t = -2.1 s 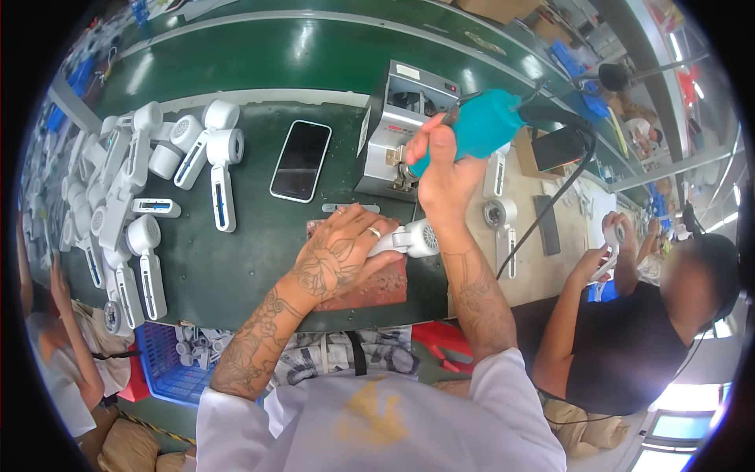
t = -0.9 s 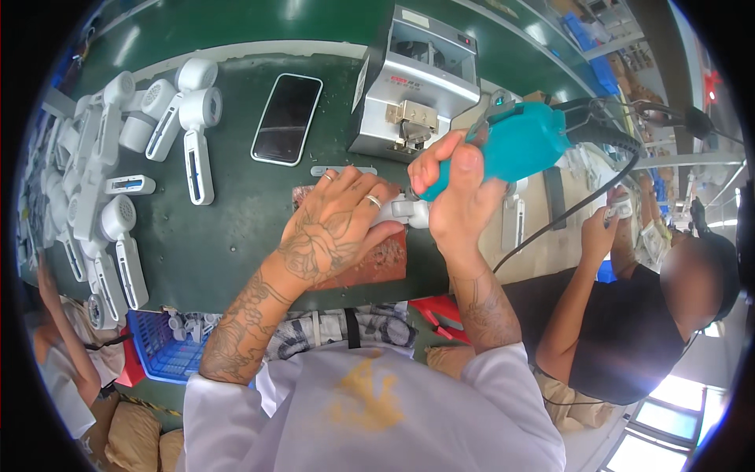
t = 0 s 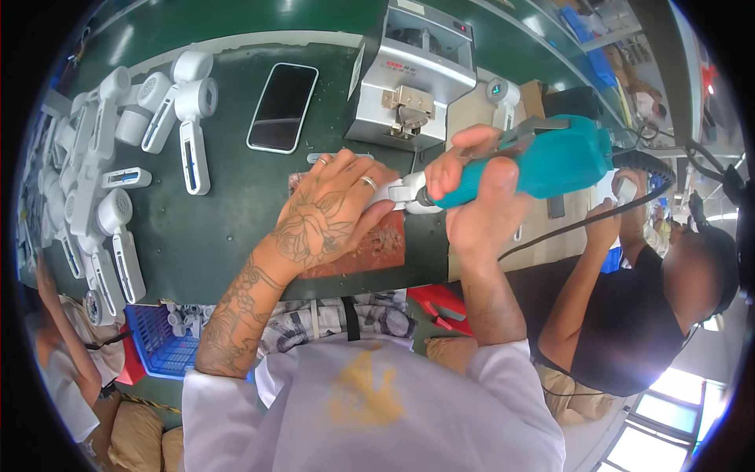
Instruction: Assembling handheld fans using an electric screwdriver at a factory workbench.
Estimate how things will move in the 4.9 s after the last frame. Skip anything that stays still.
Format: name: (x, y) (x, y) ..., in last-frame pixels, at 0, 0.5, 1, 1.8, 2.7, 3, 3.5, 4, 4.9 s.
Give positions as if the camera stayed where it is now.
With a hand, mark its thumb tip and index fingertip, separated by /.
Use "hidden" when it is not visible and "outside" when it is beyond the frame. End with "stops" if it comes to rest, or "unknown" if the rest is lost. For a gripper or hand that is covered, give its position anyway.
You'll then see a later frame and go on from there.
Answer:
teal electric screwdriver: (531, 165) (510, 164) (561, 294) (537, 312) (561, 117) (503, 76) (514, 125) (498, 123) (522, 155)
white handheld fan: (393, 194) (389, 194) (254, 156) hidden hidden hidden hidden hidden hidden
white handheld fan: (517, 200) (517, 200) (517, 200) (517, 196) (414, 198) (394, 192) stops
left hand: (386, 208)/(384, 180) (386, 205)/(388, 176) (248, 178)/(238, 159) (524, 210)/(505, 193) (395, 212)/(393, 180) (392, 210)/(387, 178) (389, 211)/(387, 177) (391, 208)/(383, 175) (384, 201)/(384, 176)
right hand: (500, 154)/(457, 139) (473, 166)/(440, 164) (574, 318)/(525, 271) (514, 331)/(500, 280) (544, 114)/(487, 79) (466, 64)/(440, 72) (482, 123)/(439, 111) (470, 112)/(435, 124) (499, 155)/(445, 131)

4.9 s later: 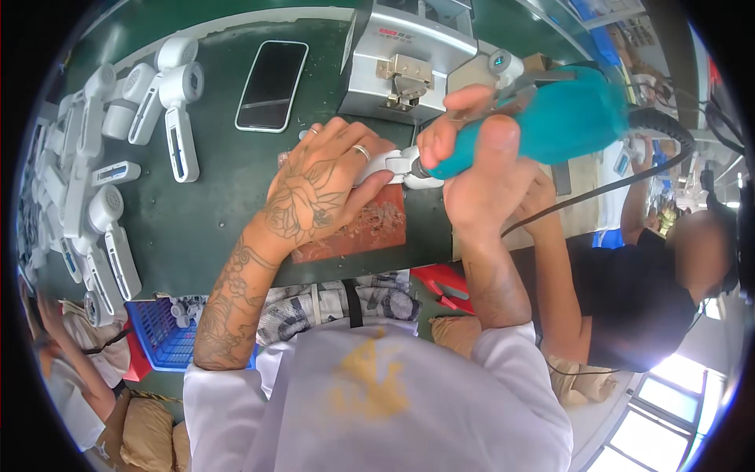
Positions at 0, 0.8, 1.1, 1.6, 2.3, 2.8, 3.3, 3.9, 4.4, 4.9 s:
teal electric screwdriver: (537, 126) (530, 140) (490, 126) (548, 215) (480, 168) (563, 264) (576, 240) (508, 42) (522, 96) (506, 95)
white handheld fan: (389, 165) (394, 165) (394, 165) (409, 201) hidden hidden hidden hidden hidden hidden
white handheld fan: hidden hidden (524, 165) (524, 165) (524, 165) (505, 146) (402, 187) (393, 172) stops
left hand: (384, 178)/(384, 151) (386, 179)/(388, 153) (379, 182)/(386, 150) (345, 213)/(353, 183) (194, 49)/(191, 24) (524, 179)/(507, 160) (399, 203)/(406, 181) (396, 189)/(389, 154) stops
right hand: (513, 124)/(449, 100) (537, 147)/(462, 117) (423, 140)/(416, 136) (490, 224)/(458, 185) (456, 189)/(440, 171) (552, 266)/(530, 238) (578, 251)/(525, 197) (468, 27)/(440, 35) (498, 86)/(446, 79) (470, 86)/(436, 94)

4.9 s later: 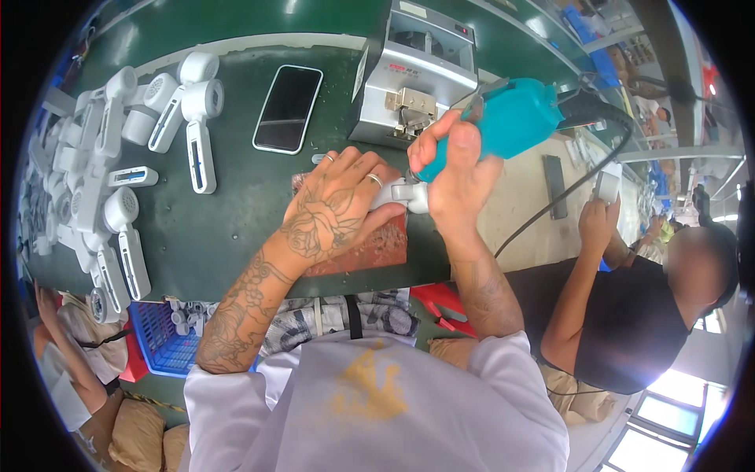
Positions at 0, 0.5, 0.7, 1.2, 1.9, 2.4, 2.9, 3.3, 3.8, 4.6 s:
teal electric screwdriver: (498, 127) (506, 72) (528, 113) (516, 167) (555, 278) (546, 289) (556, 308) (584, 251) (495, 78) (502, 133)
white handheld fan: (395, 195) (398, 194) (397, 192) (395, 194) (232, 150) hidden hidden hidden hidden hidden
white handheld fan: hidden hidden hidden hidden (522, 196) (522, 196) (508, 187) (400, 205) (394, 197) (397, 197)
left hand: (397, 210)/(388, 178) (389, 201)/(389, 178) (387, 202)/(387, 179) (390, 203)/(392, 178) (223, 175)/(216, 153) (446, 154)/(447, 119) (514, 206)/(505, 192) (396, 209)/(395, 185) (399, 211)/(392, 180) (399, 213)/(389, 181)
right hand: (465, 121)/(436, 126) (467, 61)/(444, 67) (483, 93)/(448, 98) (486, 169)/(448, 157) (577, 296)/(530, 245) (535, 307)/(504, 259) (546, 328)/(521, 278) (590, 263)/(532, 194) (466, 64)/(440, 67) (470, 130)/(439, 133)

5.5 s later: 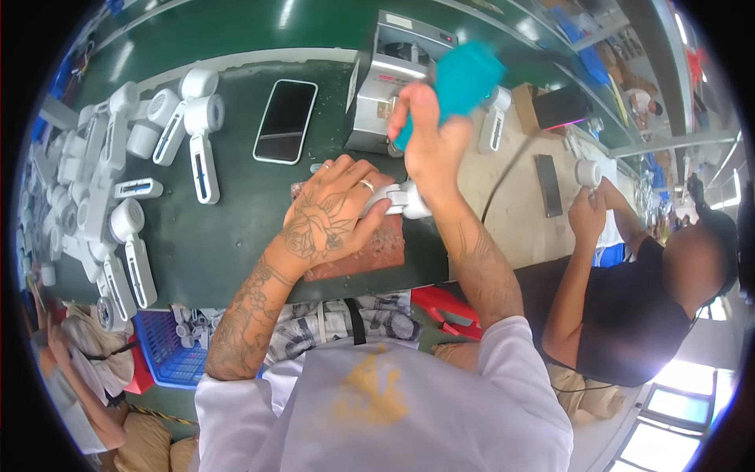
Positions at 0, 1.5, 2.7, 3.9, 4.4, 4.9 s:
teal electric screwdriver: (454, 91) (495, 185) (546, 276) (513, 199) (503, 186) (506, 186)
white handheld fan: (494, 118) (494, 118) (500, 109) (383, 215) stops
left hand: (384, 208)/(381, 187) (389, 216)/(392, 184) (520, 139)/(511, 108) (383, 228)/(389, 199) (382, 225)/(379, 209) (383, 226)/(379, 208)
right hand: (415, 87)/(404, 97) (470, 192)/(446, 177) (532, 289)/(505, 249) (517, 228)/(446, 150) (492, 209)/(439, 141) (487, 209)/(433, 141)

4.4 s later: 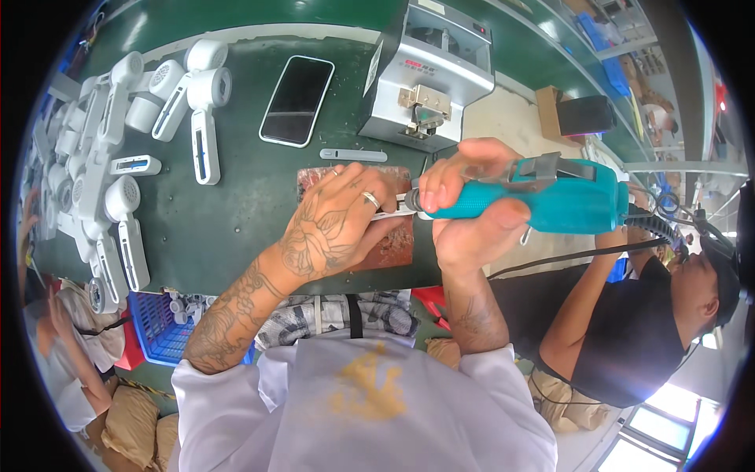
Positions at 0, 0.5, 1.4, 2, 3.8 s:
teal electric screwdriver: (531, 198) (534, 198) (526, 85) (524, 138) (541, 120)
white handheld fan: (392, 209) (395, 211) (409, 198) stops
left hand: (390, 220)/(388, 204) (391, 221)/(388, 202) (393, 194)/(403, 177) (392, 195)/(399, 180) (381, 195)/(399, 174)
right hand: (520, 225)/(462, 138) (513, 224)/(456, 138) (493, 70)/(462, 71) (494, 133)/(452, 122) (502, 95)/(460, 100)

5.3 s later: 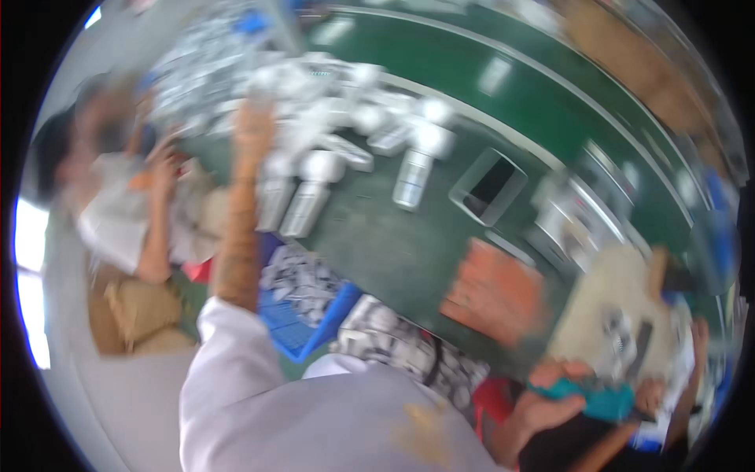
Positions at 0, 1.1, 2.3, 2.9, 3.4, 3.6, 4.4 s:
teal electric screwdriver: (586, 398) (582, 401) (628, 220) (614, 259) (629, 252) (635, 231) (618, 282)
white handheld fan: (613, 336) (587, 309) (529, 281) stops
left hand: (263, 110)/(254, 96) (580, 318)/(592, 298) (521, 278)/(527, 271) stops
right hand: (580, 401)/(569, 361) (563, 403)/(566, 368) (610, 208)/(592, 207) (595, 247)/(577, 242) (610, 232)/(590, 229) (620, 213)/(604, 207) (601, 274)/(578, 258)

